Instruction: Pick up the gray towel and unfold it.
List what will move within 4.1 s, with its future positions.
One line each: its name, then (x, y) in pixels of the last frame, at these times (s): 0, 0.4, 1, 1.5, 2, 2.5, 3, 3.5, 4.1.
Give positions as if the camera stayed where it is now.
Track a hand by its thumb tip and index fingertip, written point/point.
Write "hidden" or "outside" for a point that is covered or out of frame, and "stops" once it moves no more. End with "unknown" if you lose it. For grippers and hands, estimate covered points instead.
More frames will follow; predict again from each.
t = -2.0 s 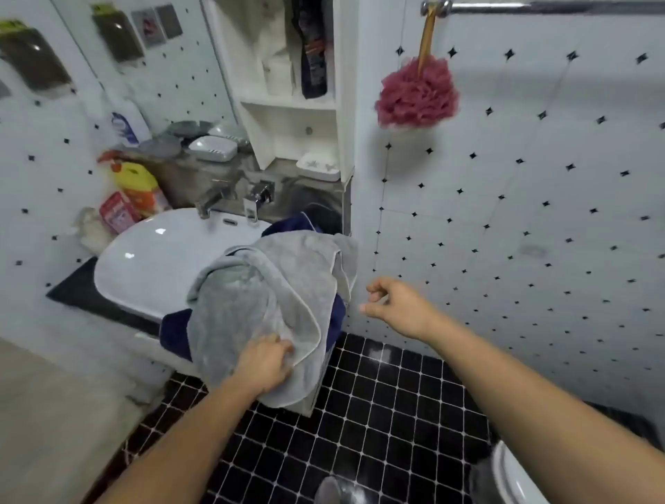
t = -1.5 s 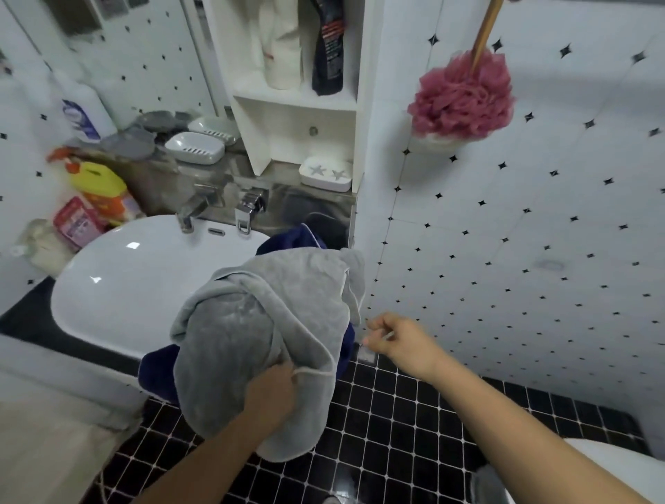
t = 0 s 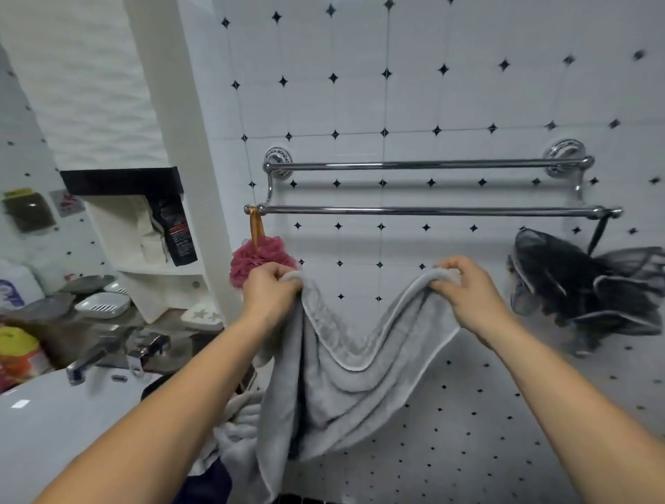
gray towel: (332, 390) (376, 373) (418, 369) (415, 417) (363, 386) (365, 404) (362, 390) (355, 396) (374, 397)
left hand: (297, 282)/(299, 280) (376, 283)/(370, 273) (342, 266)/(354, 276) (310, 293)/(317, 294) (378, 281)/(387, 297) (364, 287)/(364, 296) (363, 308)/(354, 286) (387, 318)/(376, 319) (340, 445)/(336, 421)
right hand: (430, 280)/(433, 269) (391, 291)/(398, 296) (480, 286)/(484, 287) (533, 339)/(544, 340) (371, 302)/(378, 301) (356, 320)/(371, 307) (384, 299)/(376, 291) (385, 311)/(380, 304) (410, 280)/(407, 284)

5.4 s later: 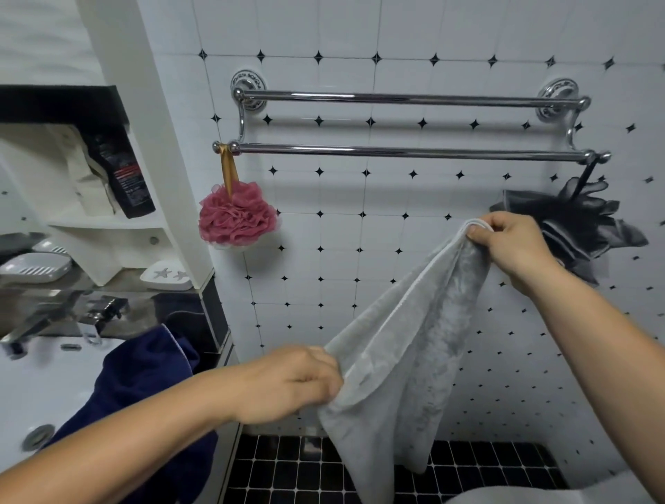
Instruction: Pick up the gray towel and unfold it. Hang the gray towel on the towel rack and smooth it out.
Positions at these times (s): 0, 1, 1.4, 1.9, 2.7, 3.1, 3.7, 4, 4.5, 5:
gray towel: (405, 358) (399, 360) (370, 347) (357, 356) (383, 367) (380, 325) (383, 240) (382, 192) (393, 137) (397, 148)
left hand: (336, 389)/(326, 405) (296, 359)/(289, 354) (254, 263)/(250, 261) (277, 227)/(272, 214) (263, 235)/(266, 243) (298, 233)/(297, 237) (303, 174)/(304, 170) (304, 123)/(302, 118) (311, 101)/(310, 78) (316, 96)/(311, 87)
right hand: (466, 227)/(466, 234) (475, 226)/(475, 233) (463, 254)/(464, 260) (448, 284)/(446, 286) (462, 294)/(461, 297) (488, 244)/(486, 247) (461, 200)/(456, 199) (462, 138)/(470, 137) (495, 98)/(493, 81) (488, 93)/(507, 92)

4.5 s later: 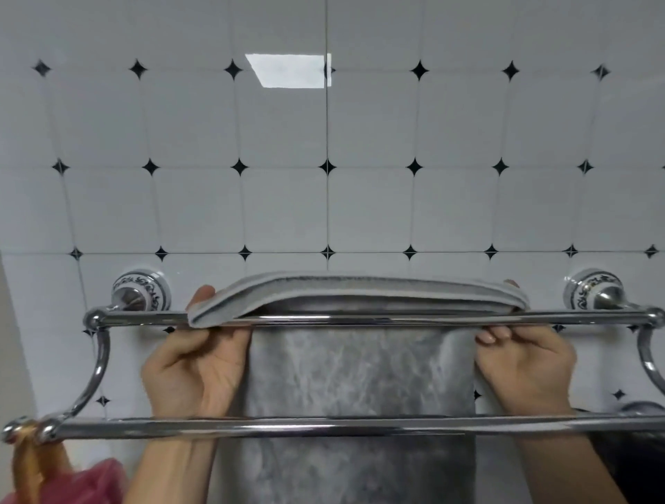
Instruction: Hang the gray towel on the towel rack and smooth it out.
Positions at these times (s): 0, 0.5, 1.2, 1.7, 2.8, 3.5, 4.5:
gray towel: (355, 390) (368, 400) (377, 411) (376, 479) (378, 451) outside outside
left hand: (214, 325)/(213, 292) (233, 307)/(213, 306) (219, 312)/(233, 333) (241, 460)/(243, 486) outside (250, 414)/(246, 408) (172, 374)/(162, 413)
right hand: (519, 319)/(504, 286) (497, 299)/(528, 300) (513, 310)/(487, 352) (487, 440)/(483, 486) outside (515, 414)/(526, 411) (616, 329)/(623, 357)

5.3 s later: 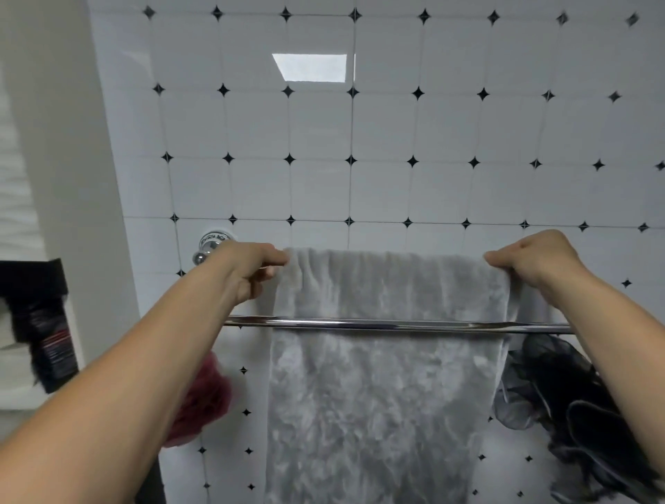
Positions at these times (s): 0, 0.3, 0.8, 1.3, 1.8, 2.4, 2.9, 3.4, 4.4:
gray towel: (384, 374) (388, 372) (383, 374) (392, 369) (381, 378) (379, 366) (383, 371) (380, 364) (371, 349)
left hand: (285, 260)/(279, 253) (250, 256)/(249, 249) (267, 282)/(270, 277) (277, 257)/(273, 253) (278, 277)/(274, 281) (272, 282)/(270, 288) (268, 257)/(269, 265) (281, 262)/(274, 246) (315, 433)/(304, 401)
right hand: (477, 258)/(491, 261) (500, 250)/(515, 248) (503, 256)/(517, 261) (508, 258)/(520, 254) (499, 268)/(530, 280) (497, 293)/(525, 293) (498, 277)/(533, 272) (498, 270)/(523, 263) (451, 444)/(458, 412)

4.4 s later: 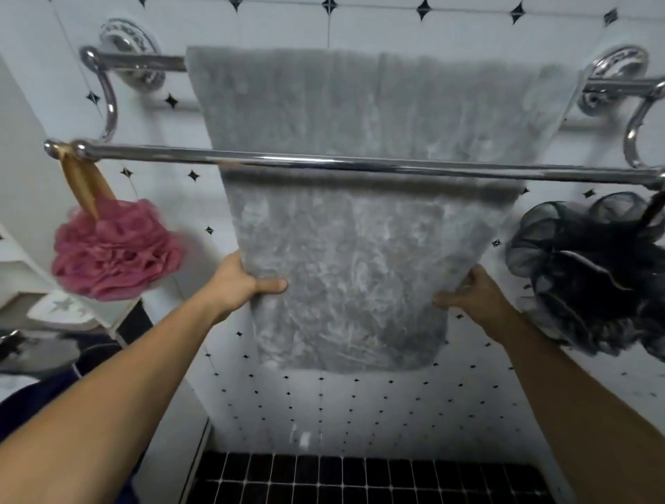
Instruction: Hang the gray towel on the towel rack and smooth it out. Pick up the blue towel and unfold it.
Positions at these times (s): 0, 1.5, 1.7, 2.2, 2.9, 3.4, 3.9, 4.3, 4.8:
gray towel: (359, 213) (327, 244) stops
dark blue towel with white trim: (36, 400) (36, 400) outside outside outside outside outside (252, 490) outside
left hand: (287, 292)/(277, 262) outside outside outside outside outside/(119, 453) (174, 429)/(186, 439) (248, 301)/(263, 295) (251, 452)/(259, 314)
right hand: (432, 304)/(445, 277) (100, 482)/(100, 482) (43, 501)/(90, 461) (48, 489)/(51, 491) outside/(10, 499) (266, 402)/(299, 382) (324, 340)/(339, 331) (290, 456)/(237, 351) (351, 314)/(345, 319)

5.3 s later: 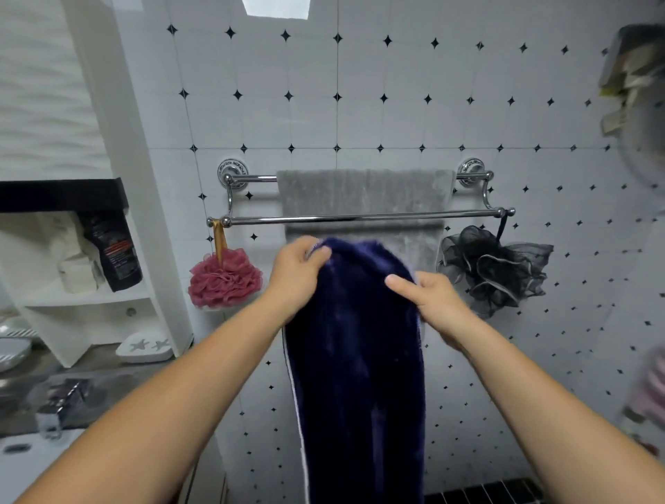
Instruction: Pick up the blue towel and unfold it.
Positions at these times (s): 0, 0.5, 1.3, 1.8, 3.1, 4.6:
dark blue towel with white trim: (359, 369) (364, 384) (350, 449) (354, 437) (378, 472) (344, 460)
left hand: (322, 251)/(329, 257) (375, 275)/(374, 269) (300, 368)/(301, 383) (342, 317)/(348, 326) (367, 361)/(366, 384) (350, 375)/(354, 348)
right hand: (387, 279)/(390, 293) (388, 262)/(383, 267) (407, 280)/(406, 292) (352, 343)/(344, 333) (375, 373)/(369, 342) (373, 368)/(367, 344)

